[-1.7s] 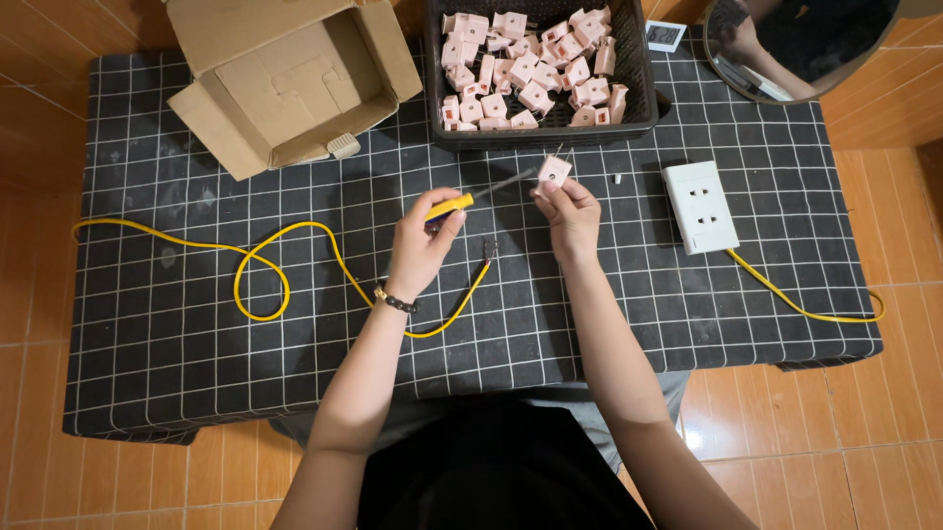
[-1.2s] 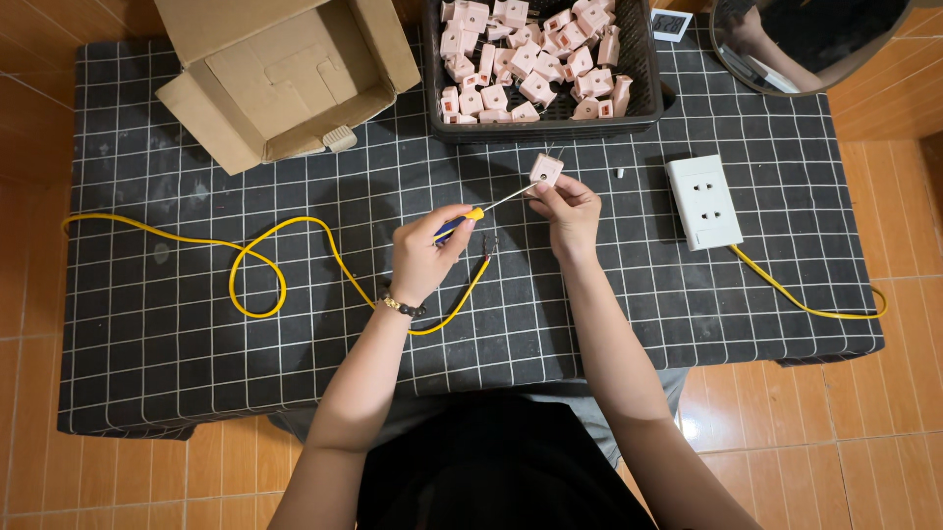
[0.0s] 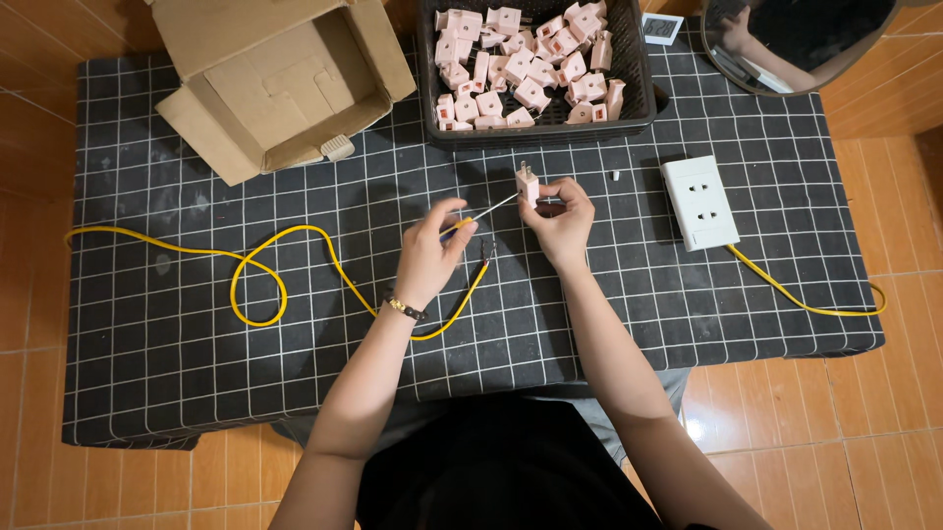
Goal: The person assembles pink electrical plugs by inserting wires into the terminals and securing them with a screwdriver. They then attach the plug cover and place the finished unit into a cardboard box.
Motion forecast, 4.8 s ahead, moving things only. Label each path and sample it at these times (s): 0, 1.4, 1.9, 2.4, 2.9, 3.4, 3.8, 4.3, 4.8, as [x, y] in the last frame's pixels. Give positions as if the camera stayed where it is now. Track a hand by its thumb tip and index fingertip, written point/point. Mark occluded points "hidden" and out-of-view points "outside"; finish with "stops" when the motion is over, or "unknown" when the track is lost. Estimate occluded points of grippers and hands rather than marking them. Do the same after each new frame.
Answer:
left hand: [469, 220]/[466, 207] [462, 216]/[459, 192] [453, 214]/[453, 191] [462, 220]/[467, 197] [454, 214]/[451, 193] [467, 221]/[474, 211] [465, 221]/[475, 206] [459, 219]/[467, 199] [462, 212]/[484, 216]

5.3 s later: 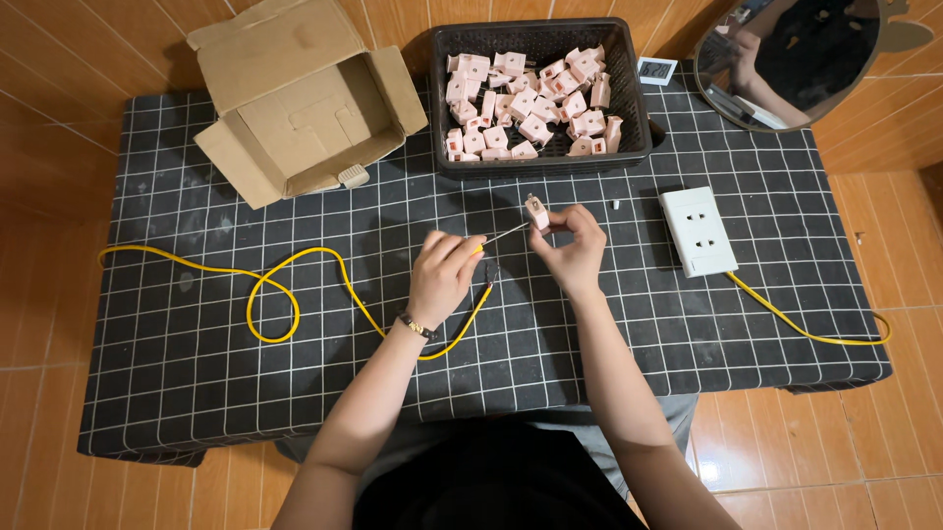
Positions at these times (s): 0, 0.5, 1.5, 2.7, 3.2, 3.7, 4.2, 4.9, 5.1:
yellow and blue screwdriver: [480, 244] [470, 255] [470, 255] [470, 255] [470, 255] [467, 250] [464, 246] [465, 236] [472, 227]
pink plug: [536, 213] [501, 229] [380, 118] stops
pink plug housing: [454, 143] [454, 143] [454, 143] hidden hidden [501, 246] [529, 226] [529, 216] [532, 215]
left hand: [480, 251]/[487, 238] [497, 257]/[489, 225] [386, 104]/[374, 95] [484, 111]/[468, 115] [485, 105]/[467, 125] [498, 249]/[492, 235] [453, 254]/[467, 239] [464, 245]/[465, 230] [466, 236]/[470, 224]
right hand: [529, 226]/[545, 219] [501, 244]/[510, 226] [499, 227]/[494, 221] [505, 214]/[500, 209] [514, 209]/[508, 205] [508, 225]/[493, 208] [547, 202]/[531, 190] [540, 217]/[517, 192] [545, 213]/[522, 189]

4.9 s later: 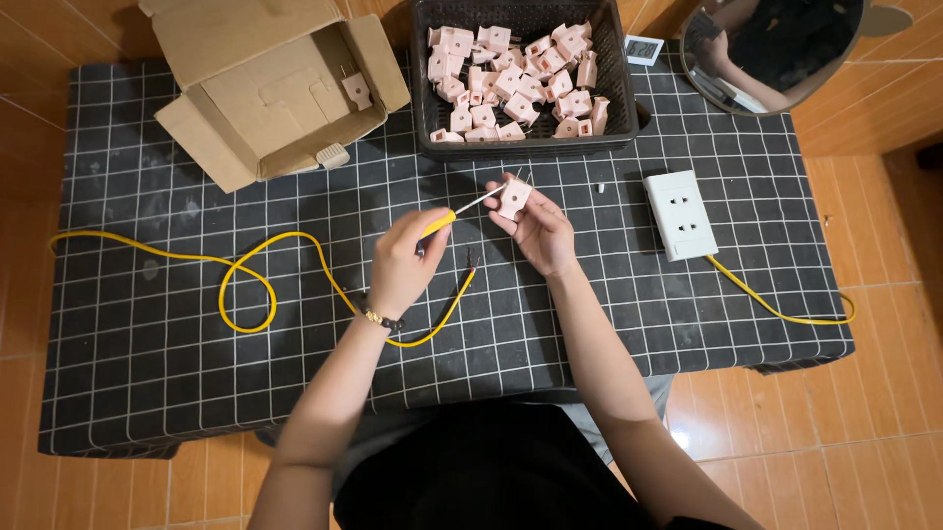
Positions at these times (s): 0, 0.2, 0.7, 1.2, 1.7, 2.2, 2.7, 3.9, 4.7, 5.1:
left hand: [448, 227]/[449, 211] [451, 217]/[455, 205] [441, 221]/[452, 212] [426, 213]/[438, 215] [439, 223]/[444, 205] [429, 220]/[442, 213] [428, 215]/[437, 212] [435, 216]/[444, 202] [429, 205]/[440, 210] [442, 213]/[439, 206]
right hand: [526, 198]/[502, 172] [531, 195]/[507, 169] [527, 194]/[508, 175] [510, 207]/[509, 180] [508, 204]/[511, 178] [510, 204]/[512, 177] [508, 203]/[509, 175] [506, 200]/[509, 173] [498, 204]/[504, 175] [498, 202]/[512, 174]

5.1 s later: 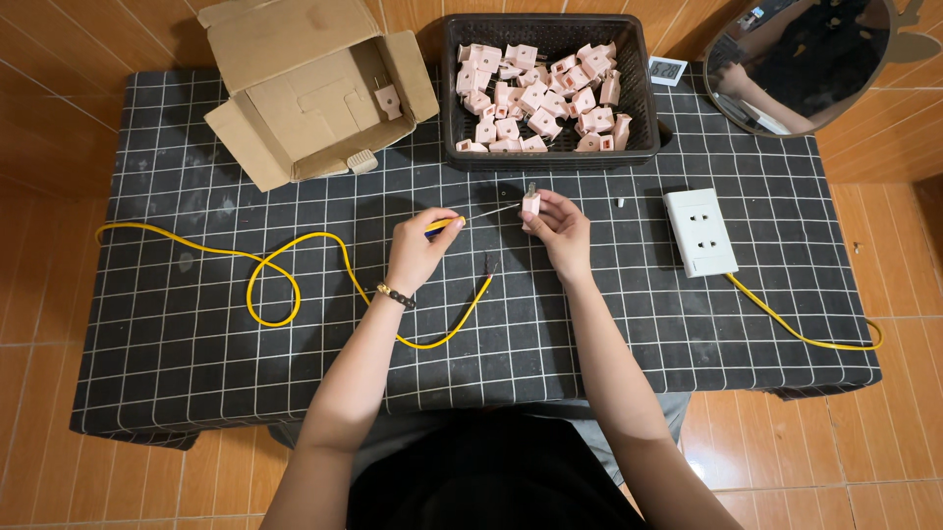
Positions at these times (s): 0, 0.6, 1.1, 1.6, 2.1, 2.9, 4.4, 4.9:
pink plug housing: [530, 208] [533, 208] [581, 201] [586, 205] stops
pink plug half shell: hidden [512, 206] [493, 229] stops
metal plug pin: hidden hidden [521, 196] [521, 196] [521, 196] hidden [545, 199] [537, 206]
right hand: [519, 210]/[534, 183] [521, 207]/[533, 186] [563, 196]/[586, 174] [529, 222]/[526, 208] [521, 221]/[516, 215] [501, 232]/[502, 210] [545, 199]/[545, 182] [543, 201]/[536, 185]

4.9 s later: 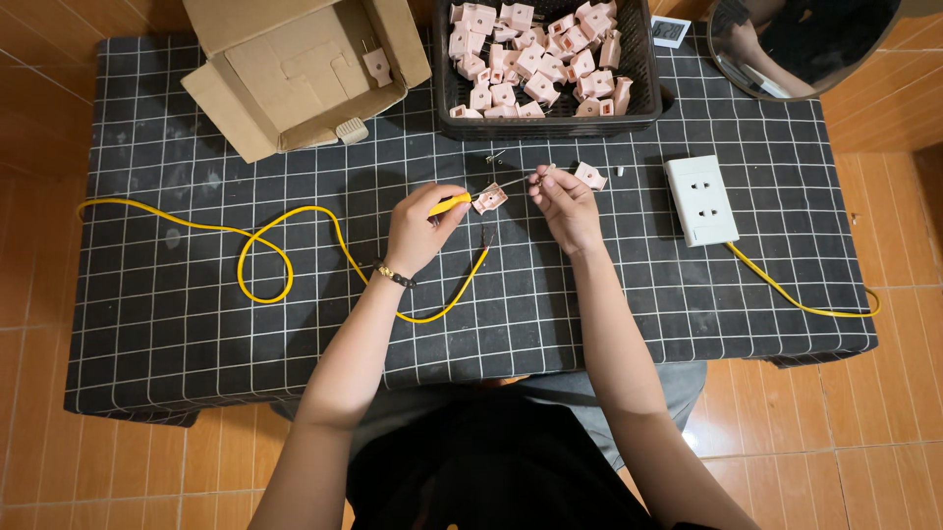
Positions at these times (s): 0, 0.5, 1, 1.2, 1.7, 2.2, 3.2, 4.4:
yellow and blue screwdriver: [467, 197] [466, 199] [467, 200] [468, 200] [468, 195] [465, 199] [462, 201] [420, 192]
left hand: [467, 202]/[467, 191] [466, 204]/[468, 190] [465, 205]/[469, 192] [465, 205]/[468, 192] [459, 201]/[469, 192] [453, 199]/[459, 190] [450, 195]/[458, 192] [491, 277]/[479, 278]
right hand: [540, 172]/[533, 155] [547, 168]/[538, 155] [548, 169]/[540, 157] [545, 173]/[537, 160] [533, 181]/[527, 175] [530, 183]/[525, 177] [527, 184]/[522, 179] [542, 174]/[537, 172]

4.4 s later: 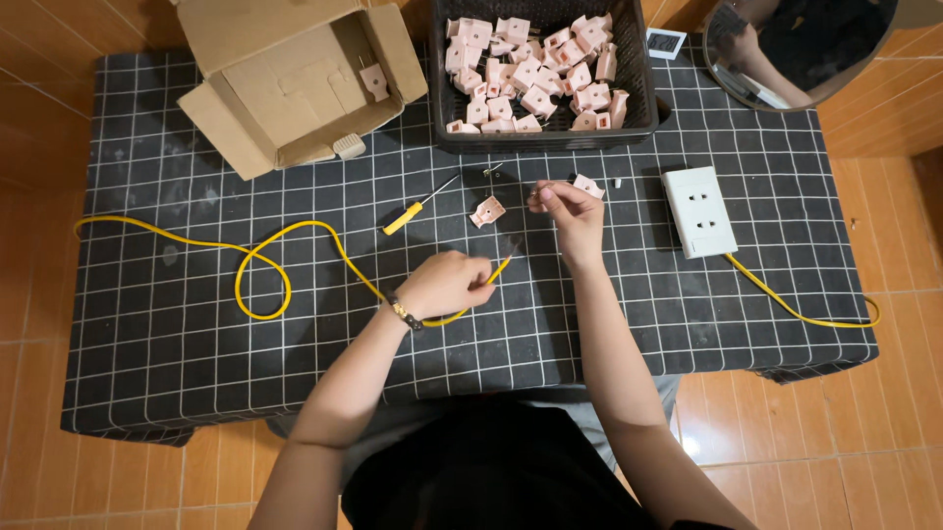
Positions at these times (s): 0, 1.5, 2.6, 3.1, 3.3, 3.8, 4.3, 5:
yellow and blue screwdriver: [417, 206] [417, 206] [417, 206] [448, 206] [455, 215] [459, 223] [453, 215] [457, 223]
metal plug pin: [533, 193] [517, 202] [527, 197] [531, 199] [529, 200] [530, 205] stops
left hand: [490, 289]/[477, 290] [488, 240]/[506, 212] [408, 225]/[415, 178] [445, 213]/[444, 195] [451, 221]/[455, 209] [457, 226]/[460, 216] [448, 218]/[449, 208] [442, 216]/[447, 186]
right hand: [539, 186]/[534, 184] [524, 203]/[521, 194] [536, 191]/[533, 188] [538, 191]/[537, 186] [537, 194]/[536, 188] [528, 205]/[529, 198] [516, 210]/[518, 206] [519, 201]/[518, 196]

